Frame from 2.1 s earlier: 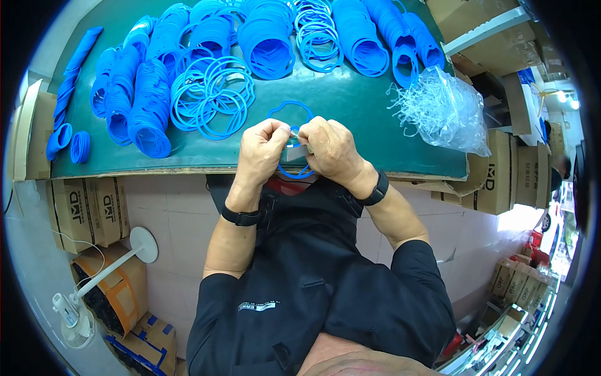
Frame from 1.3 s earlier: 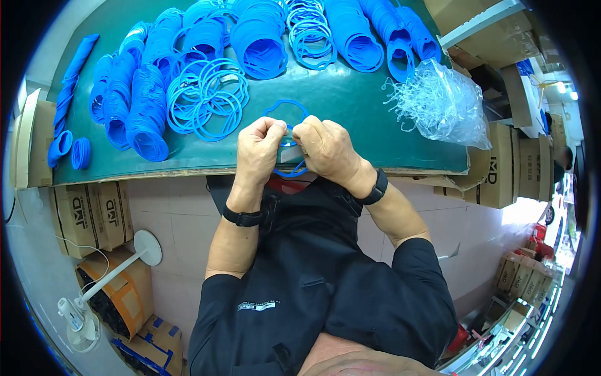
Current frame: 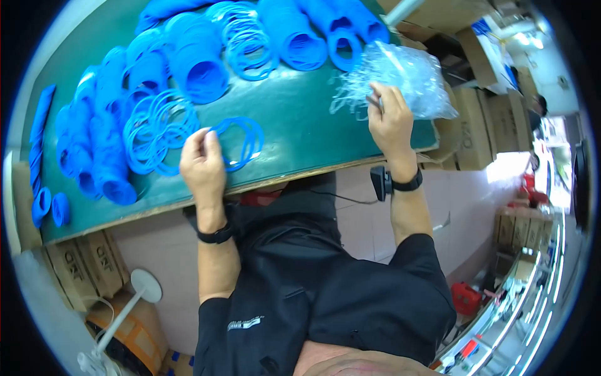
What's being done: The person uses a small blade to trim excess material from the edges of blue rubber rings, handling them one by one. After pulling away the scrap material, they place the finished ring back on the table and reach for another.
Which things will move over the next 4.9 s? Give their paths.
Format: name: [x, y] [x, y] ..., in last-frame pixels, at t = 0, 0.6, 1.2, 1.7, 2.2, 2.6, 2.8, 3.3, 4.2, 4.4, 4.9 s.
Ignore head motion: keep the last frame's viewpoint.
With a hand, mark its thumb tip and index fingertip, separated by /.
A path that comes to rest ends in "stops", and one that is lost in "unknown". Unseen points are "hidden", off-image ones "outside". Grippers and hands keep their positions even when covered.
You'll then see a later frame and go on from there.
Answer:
small metal blade: [375, 103] [254, 161] [227, 147] [176, 122] [205, 131] [250, 112] [241, 127] [218, 139] [213, 150] stops
blue rubber ring: hidden [171, 148] [170, 150] [168, 152] [192, 167] [237, 151] stops
left hand: [211, 133]/[209, 131] [160, 159]/[146, 158] [157, 159]/[151, 160] [156, 160]/[150, 160] [164, 164]/[161, 158] [214, 154]/[217, 148] [214, 152]/[217, 146] [213, 151]/[216, 143] [208, 152]/[213, 145] unknown
right hand: [373, 102]/[370, 86] [259, 159]/[250, 145] [221, 152]/[219, 140] [175, 140]/[186, 133] [199, 149]/[208, 145] [242, 124]/[249, 118] [236, 131]/[238, 121] [225, 143]/[225, 140] [224, 150]/[222, 149] stops

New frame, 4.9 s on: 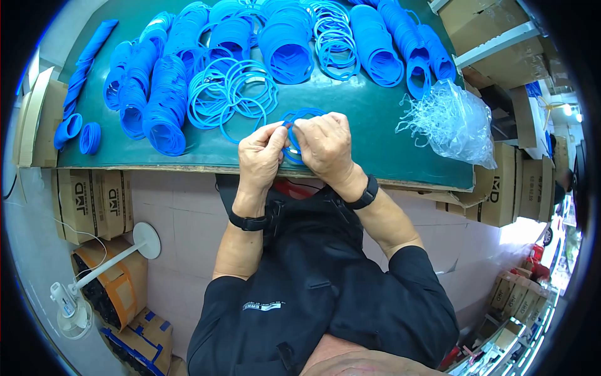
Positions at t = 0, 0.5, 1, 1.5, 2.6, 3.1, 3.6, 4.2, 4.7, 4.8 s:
small metal blade: [289, 126] [287, 128] [288, 128] [287, 128] [295, 137] [301, 140] [301, 145] [304, 155] [384, 178] [403, 175]
blue rubber ring: [303, 138] [302, 139] [303, 139] [303, 139] [302, 139] [302, 142] [304, 143] [307, 154] [280, 122] [288, 120]
translucent scrap strip: hidden hidden hidden hidden hidden hidden hidden [299, 142] [342, 149] [368, 152]
left hand: [282, 129]/[288, 123] [281, 130]/[286, 126] [280, 130]/[286, 126] [282, 131]/[287, 126] [289, 140]/[297, 124] [291, 140]/[297, 127] [292, 138]/[296, 128] [292, 130]/[296, 139] [250, 109]/[257, 114] [258, 108]/[264, 113]
right hand: [300, 132]/[299, 130] [297, 133]/[297, 131] [298, 135]/[297, 129] [301, 134]/[298, 130] [303, 131]/[306, 131] [303, 137]/[307, 129] [306, 132]/[307, 133] [312, 142]/[312, 141] [379, 169]/[382, 165] [396, 165]/[402, 164]

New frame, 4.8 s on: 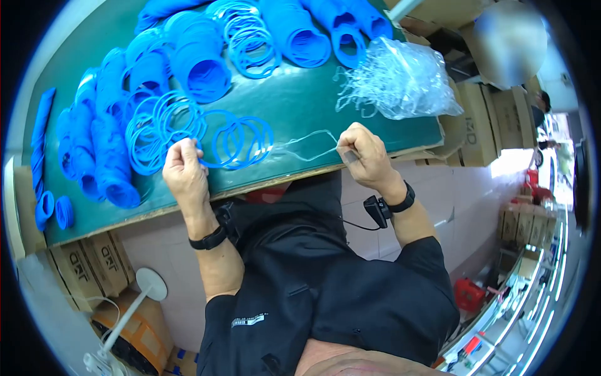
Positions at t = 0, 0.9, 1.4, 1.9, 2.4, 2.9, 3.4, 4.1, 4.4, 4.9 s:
small metal blade: [350, 157] [387, 113] [277, 155] [276, 152] [244, 145] [256, 118] [223, 136] [218, 142] [215, 149] [218, 145]
blue rubber ring: [219, 139] [243, 143] [244, 142] [240, 143] hidden hidden hidden hidden hidden hidden
blue rubber ring: [181, 154] [181, 154] [181, 154] [180, 154] [205, 151] [240, 148] stops
left hand: [186, 140]/[194, 142] [257, 168]/[248, 153] [257, 164]/[253, 156] [166, 163]/[155, 159] [184, 164]/[178, 154] [217, 156]/[219, 147] [219, 154]/[219, 143] [216, 153]/[218, 141] stops
right hand: [340, 148]/[345, 146] [377, 108]/[378, 94] [271, 152]/[270, 133] [268, 150]/[266, 134] [233, 147]/[233, 128] [243, 127]/[244, 123] [233, 139]/[231, 131] [227, 143]/[229, 143] [226, 149]/[230, 150] [231, 148]/[229, 147]

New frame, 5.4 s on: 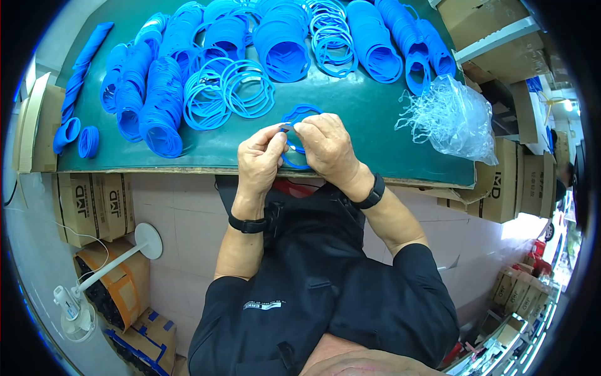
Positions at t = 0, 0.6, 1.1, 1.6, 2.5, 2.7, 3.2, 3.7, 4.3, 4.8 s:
small metal blade: [288, 128] [296, 133] [295, 141] [303, 148] [345, 201] [377, 195] [419, 163] [459, 131] [428, 143] [335, 149]
blue rubber ring: [303, 142] [306, 139] [302, 140] [305, 147] [263, 129] [266, 129] [288, 143] [288, 146] [303, 137] [307, 130]
translucent scrap strip: hidden hidden hidden [299, 135] [304, 167] [329, 165] [363, 148] [463, 102] hidden hidden
left hand: [282, 134]/[288, 126] [290, 134]/[292, 123] [295, 141]/[299, 126] [291, 136]/[296, 130] [233, 116]/[240, 116] [237, 117]/[242, 116] [262, 125]/[268, 124] [265, 128]/[269, 124] [283, 120]/[285, 115] [268, 125]/[260, 107]
right hand: [306, 135]/[301, 130] [305, 130]/[304, 124] [306, 132]/[307, 130] [309, 138]/[313, 136] [341, 190]/[345, 186] [364, 187]/[371, 183] [407, 153]/[411, 154] [457, 133]/[460, 128] [423, 142]/[427, 129] [333, 148]/[334, 133]

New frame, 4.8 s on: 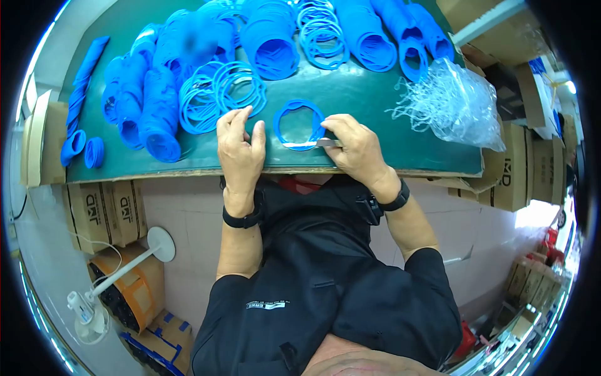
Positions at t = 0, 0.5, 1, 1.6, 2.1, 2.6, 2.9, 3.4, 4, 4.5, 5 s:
small metal blade: [328, 143] [315, 121] [266, 104] [270, 100] [312, 98] [297, 118] [302, 107] [269, 109] [270, 119] stops
blue rubber ring: hidden [238, 90] [236, 90] [240, 103] [271, 111] [287, 151] [285, 138] stops
left hand: [259, 123]/[249, 107] [232, 110]/[216, 106] [229, 111]/[215, 104] [218, 108]/[208, 103] [245, 122]/[253, 118] [266, 130]/[274, 128] [257, 124]/[263, 123] [260, 124]/[265, 118] stops
right hand: [326, 142]/[325, 126] [304, 121]/[306, 107] [255, 112]/[258, 100] [263, 110]/[261, 105] [297, 108]/[296, 103] [290, 124]/[287, 122] [291, 112]/[293, 99] [280, 119]/[280, 111] [281, 127]/[281, 125] [282, 129]/[281, 129] [285, 131]/[281, 126]

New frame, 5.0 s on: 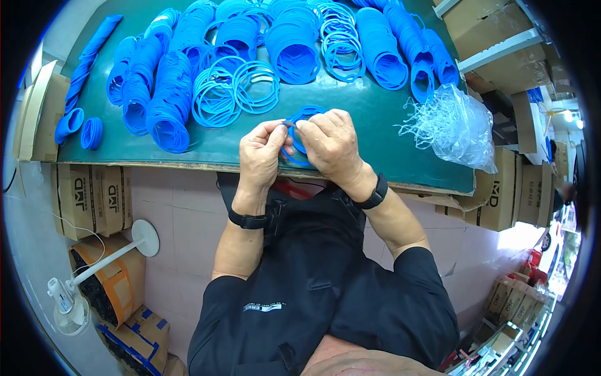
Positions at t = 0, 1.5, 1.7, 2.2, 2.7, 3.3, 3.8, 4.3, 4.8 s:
small metal blade: [290, 124] [303, 142] [304, 145] [342, 189] [446, 159] [398, 146] [343, 146] [345, 145] [319, 128]
blue rubber ring: [305, 140] [310, 146] [310, 147] [266, 125] [267, 128] [301, 130] [320, 135] [312, 131] [312, 131]
translucent scrap strip: hidden hidden [303, 134] [302, 164] [413, 147] hidden hidden hidden hidden
left hand: [281, 128]/[287, 123] [289, 133]/[298, 128] [293, 131]/[301, 135] [239, 110]/[248, 114] [243, 114]/[251, 116] [276, 111]/[283, 114] [317, 160]/[313, 127] [291, 133]/[283, 117] [243, 102]/[230, 95]
right hand: [305, 135]/[303, 130] [311, 137]/[316, 135] [312, 137]/[317, 135] [344, 180]/[350, 179] [439, 157]/[445, 153] [393, 146]/[396, 132] [339, 146]/[345, 130] [337, 144]/[342, 129] [313, 127]/[314, 113]

